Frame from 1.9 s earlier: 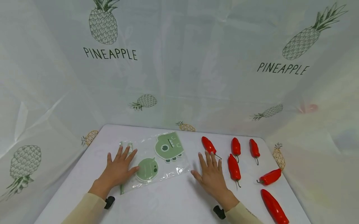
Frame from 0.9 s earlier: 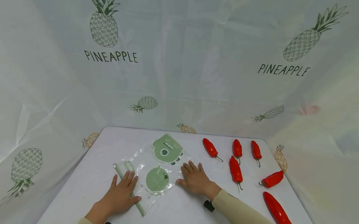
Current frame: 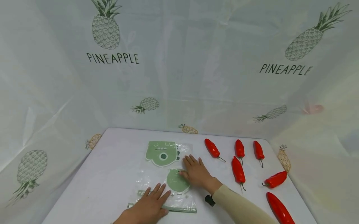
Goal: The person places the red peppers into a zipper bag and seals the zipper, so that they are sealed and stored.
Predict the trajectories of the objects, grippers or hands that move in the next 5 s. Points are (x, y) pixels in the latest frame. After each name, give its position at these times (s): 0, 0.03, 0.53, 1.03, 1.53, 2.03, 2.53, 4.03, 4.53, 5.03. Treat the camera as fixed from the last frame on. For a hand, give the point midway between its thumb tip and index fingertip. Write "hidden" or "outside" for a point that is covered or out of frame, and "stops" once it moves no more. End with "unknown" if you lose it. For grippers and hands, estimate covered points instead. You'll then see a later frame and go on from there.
clear zipper bag with green dinosaur print: (165, 175) (166, 175) (164, 175) (164, 175) (161, 177) (153, 179) (151, 180) (145, 179) stops
left hand: (169, 204) (169, 203) (149, 177) (147, 181) (146, 192) (158, 202) (165, 204) (161, 191) (180, 175) (182, 174)
right hand: (182, 169) (182, 169) (182, 196) (184, 209) (189, 188) (184, 177) (181, 174) (209, 168) (232, 163) (236, 166)

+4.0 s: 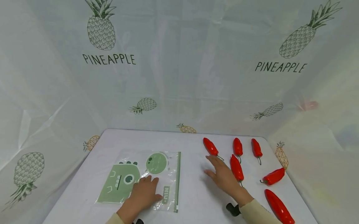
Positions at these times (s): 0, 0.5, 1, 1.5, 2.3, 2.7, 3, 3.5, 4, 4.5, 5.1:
red pepper: (237, 168) (237, 168) (237, 168) (236, 168) (235, 168) (234, 167) (232, 166) (228, 166) (220, 166) (210, 163) (185, 156)
left hand: (160, 191) (178, 174) (181, 173) (178, 175) (172, 176) (173, 176) (173, 173) (168, 167) (165, 165) (165, 165) (170, 167)
right hand: (207, 167) (230, 162) (234, 164) (237, 164) (236, 165) (236, 164) (236, 163) (231, 163) (222, 163) (212, 160) (188, 150)

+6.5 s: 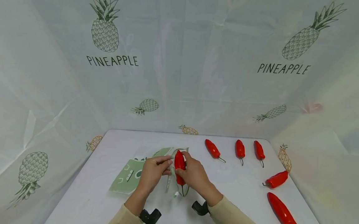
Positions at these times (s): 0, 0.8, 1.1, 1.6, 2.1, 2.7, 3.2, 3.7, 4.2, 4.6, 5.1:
clear zipper bag with green dinosaur print: (151, 173) (160, 174) (161, 174) (160, 174) (160, 174) (159, 173) (159, 174) (158, 173) stops
red pepper: (179, 167) (182, 162) (182, 159) (182, 160) (181, 160) (156, 180) (155, 180) (155, 181) (154, 180) (153, 180) hidden
right hand: (180, 163) (181, 158) (181, 156) (181, 157) (180, 157) (180, 157) (195, 156) (215, 158) (245, 168) (266, 183) (285, 202)

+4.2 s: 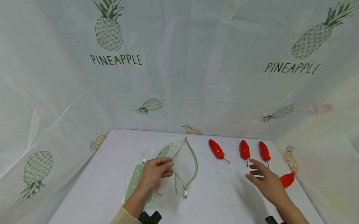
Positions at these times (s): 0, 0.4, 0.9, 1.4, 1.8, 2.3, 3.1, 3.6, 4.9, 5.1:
large red pepper: (284, 213) (284, 213) (284, 213) (284, 210) (266, 200) (255, 194) (230, 165) (220, 159) (198, 152) (191, 157)
right hand: (250, 170) (272, 186) (292, 205) (287, 209) (268, 199) (255, 194) (233, 164) (223, 158) (200, 149) (194, 153)

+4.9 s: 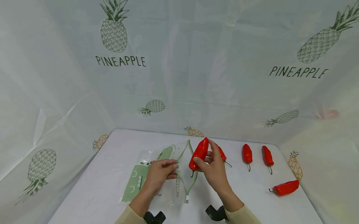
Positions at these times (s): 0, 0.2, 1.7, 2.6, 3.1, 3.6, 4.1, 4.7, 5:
large red pepper: (199, 155) (193, 160) (185, 163) hidden hidden hidden hidden hidden hidden
right hand: (202, 152) (195, 156) (185, 160) (184, 159) (189, 156) (200, 152) (221, 142) stops

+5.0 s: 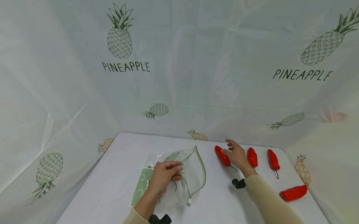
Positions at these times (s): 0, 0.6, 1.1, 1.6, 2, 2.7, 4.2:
red pepper: (223, 156) (223, 156) (223, 156) (221, 158) (219, 153) (218, 154) (201, 158)
right hand: (227, 147) (225, 150) (224, 151) (222, 155) (221, 151) (221, 151) (206, 156)

